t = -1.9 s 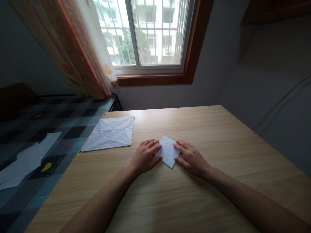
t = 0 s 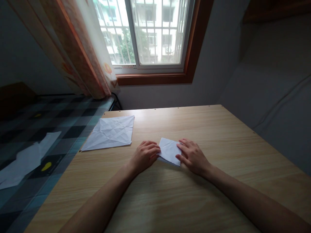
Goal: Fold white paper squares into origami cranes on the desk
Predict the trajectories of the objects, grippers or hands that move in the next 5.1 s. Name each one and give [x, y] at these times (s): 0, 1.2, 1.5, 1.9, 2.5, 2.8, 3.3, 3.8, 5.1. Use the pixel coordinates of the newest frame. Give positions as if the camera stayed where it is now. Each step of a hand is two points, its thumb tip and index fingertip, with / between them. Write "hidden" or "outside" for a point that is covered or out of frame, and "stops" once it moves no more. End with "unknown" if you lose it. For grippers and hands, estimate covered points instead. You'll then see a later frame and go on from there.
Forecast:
left hand: [158, 154]/[161, 154] [165, 161]/[166, 159] [167, 166]/[168, 155] [164, 163]/[167, 154] [158, 151]/[162, 146] [160, 149]/[162, 146] [160, 148]/[161, 146] [156, 152]/[161, 147] [170, 166]/[167, 156]
right hand: [177, 156]/[176, 146] [177, 163]/[172, 161] [175, 170]/[169, 160] [177, 168]/[173, 164] [179, 161]/[174, 162] [177, 163]/[173, 163] [178, 164]/[173, 162] [177, 164]/[172, 161] [181, 147]/[177, 148]

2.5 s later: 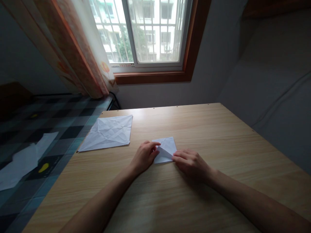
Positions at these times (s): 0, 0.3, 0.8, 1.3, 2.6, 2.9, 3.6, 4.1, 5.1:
left hand: [157, 151]/[161, 146] [159, 149]/[161, 145] [158, 148]/[160, 146] [155, 151]/[160, 147] [169, 165]/[167, 156] [169, 161]/[167, 156] [171, 164]/[173, 153] [170, 163]/[173, 153] [169, 161]/[168, 145]
right hand: [178, 160]/[173, 161] [176, 162]/[172, 163] [177, 163]/[172, 161] [176, 164]/[171, 161] [180, 146]/[176, 148] [172, 144]/[171, 146] [173, 141]/[175, 141] [176, 155]/[174, 145] [174, 170]/[171, 154]

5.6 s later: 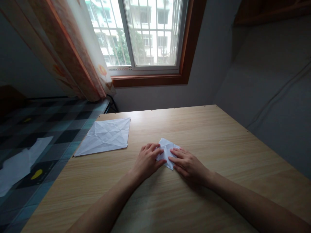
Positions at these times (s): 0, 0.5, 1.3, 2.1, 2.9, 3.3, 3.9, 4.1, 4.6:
left hand: [165, 161]/[164, 152] [166, 161]/[165, 153] [165, 164]/[159, 155] [166, 166]/[162, 156] [160, 154]/[159, 158] [161, 154]/[160, 156] [162, 161]/[164, 145] [165, 160]/[165, 143] [169, 156]/[170, 153]
right hand: [175, 166]/[168, 159] [177, 175]/[170, 171] [177, 164]/[176, 160] [178, 156]/[176, 158] [168, 167]/[166, 162] [161, 170]/[161, 158] [170, 169]/[164, 156] [171, 171]/[166, 157] [173, 170]/[169, 157]

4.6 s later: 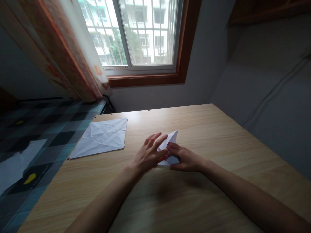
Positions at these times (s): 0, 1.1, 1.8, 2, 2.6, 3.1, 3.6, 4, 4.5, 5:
left hand: [166, 156]/[168, 152] [164, 148]/[166, 132] [165, 155]/[165, 135] [165, 153]/[164, 136] [163, 148]/[163, 133] [165, 148]/[166, 146] [165, 142]/[161, 143] [166, 135]/[174, 121] [165, 140]/[168, 127] [161, 155]/[162, 146]
right hand: [171, 169]/[166, 157] [175, 169]/[168, 161] [175, 168]/[170, 160] [175, 169]/[170, 161] [172, 175]/[168, 165] [172, 170]/[175, 166] [173, 170]/[174, 166] [173, 170]/[174, 166] [173, 171]/[172, 164] [185, 142]/[177, 141]

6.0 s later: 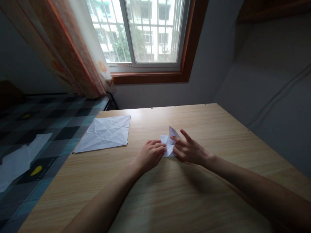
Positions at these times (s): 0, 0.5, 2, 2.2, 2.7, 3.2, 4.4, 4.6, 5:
left hand: [164, 153]/[166, 153] [166, 159]/[170, 153] [169, 171]/[169, 161] [168, 171]/[169, 161] [169, 172]/[171, 161] [169, 172]/[173, 159] stops
right hand: [176, 149]/[176, 150] [174, 149]/[172, 146] [179, 144]/[180, 137] [177, 142]/[179, 141] [175, 140]/[175, 135] [176, 142]/[170, 135] [179, 133]/[177, 136] [176, 136]/[175, 134] [173, 136]/[173, 127]

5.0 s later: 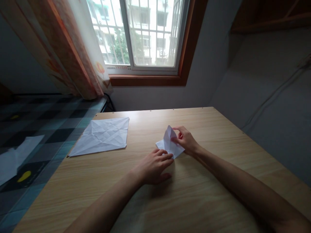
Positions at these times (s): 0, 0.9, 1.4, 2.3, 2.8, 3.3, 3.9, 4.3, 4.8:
small folded white origami paper: [170, 144] [170, 151] [166, 152] [167, 154] [170, 153] [170, 154] [168, 153] [169, 154] [165, 157]
left hand: [170, 177]/[175, 163] [167, 136]/[168, 138] [165, 137]/[165, 137] [167, 159]/[164, 152] [170, 168]/[165, 149] [169, 178]/[170, 154] [176, 208]/[181, 174] [171, 192]/[170, 176] [169, 179]/[166, 156]
right hand: [172, 138]/[172, 130] [171, 139]/[171, 142] [171, 139]/[172, 142] [172, 160]/[168, 154] [179, 184]/[170, 173] [174, 149]/[166, 143] [172, 148]/[166, 140] [175, 151]/[167, 141] [174, 151]/[169, 143]

